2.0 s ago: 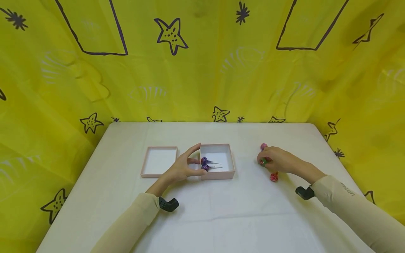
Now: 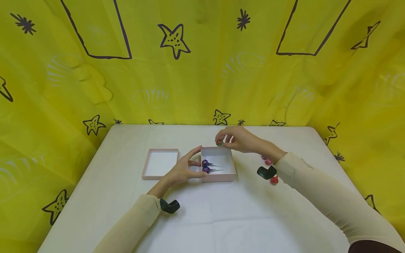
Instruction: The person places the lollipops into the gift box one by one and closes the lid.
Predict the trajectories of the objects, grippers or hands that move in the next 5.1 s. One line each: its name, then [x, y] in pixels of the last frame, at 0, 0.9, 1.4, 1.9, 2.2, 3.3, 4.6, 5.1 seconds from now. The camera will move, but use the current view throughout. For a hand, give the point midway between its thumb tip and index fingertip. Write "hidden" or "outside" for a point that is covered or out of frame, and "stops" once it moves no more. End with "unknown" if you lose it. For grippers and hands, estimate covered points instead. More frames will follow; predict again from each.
green and red lollipop: [220, 143] [209, 154] [208, 156] stops
right hand: [222, 145] [211, 156] [210, 158] [208, 158] [208, 157] [208, 156] [220, 154] [239, 146]

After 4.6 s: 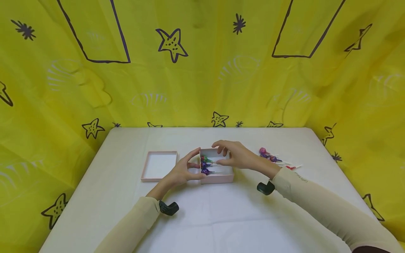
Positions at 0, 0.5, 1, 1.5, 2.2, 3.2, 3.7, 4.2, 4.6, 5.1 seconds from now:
pink lollipop: [263, 151] hidden hidden hidden [262, 150] [262, 150] [262, 150] [263, 146] [263, 142] [262, 137]
right hand: [218, 155] [237, 147] [252, 143] [261, 145] [265, 149] [265, 150] [265, 151] [266, 148] [266, 144] [266, 139]

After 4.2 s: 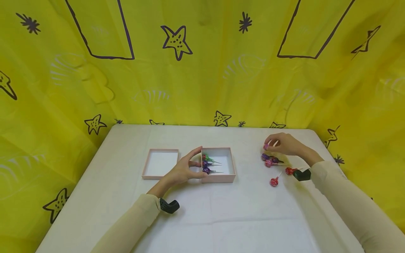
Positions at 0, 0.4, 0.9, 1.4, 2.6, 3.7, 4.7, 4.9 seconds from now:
pink lollipop: [266, 147] [266, 142] [265, 138] [263, 138] [232, 148] [211, 159] [208, 170] [208, 170]
right hand: [269, 149] [269, 144] [269, 140] [267, 140] [235, 150] [215, 162] [210, 173] [210, 172]

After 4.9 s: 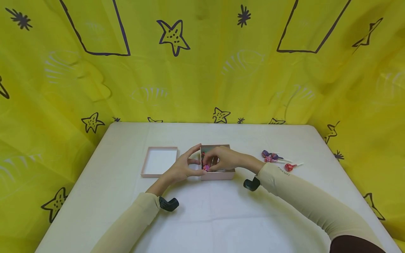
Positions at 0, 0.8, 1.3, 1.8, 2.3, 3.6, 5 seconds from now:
right hand: [209, 170] [210, 169] [215, 161] [219, 158] [232, 154] [276, 178] [276, 181]

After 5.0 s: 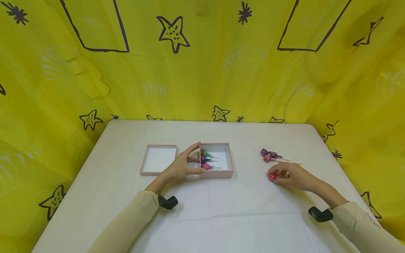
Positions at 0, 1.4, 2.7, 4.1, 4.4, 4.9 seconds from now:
red lollipop: [272, 176] [267, 153] [255, 142] [217, 146] [211, 150] [207, 155]
right hand: [275, 180] [271, 157] [258, 145] [219, 149] [214, 152] [211, 157]

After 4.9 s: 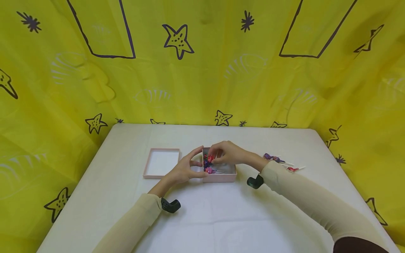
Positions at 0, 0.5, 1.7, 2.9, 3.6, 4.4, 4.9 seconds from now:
right hand: [214, 161] [211, 163] [209, 165] [211, 160] [219, 150] [236, 147] [253, 146]

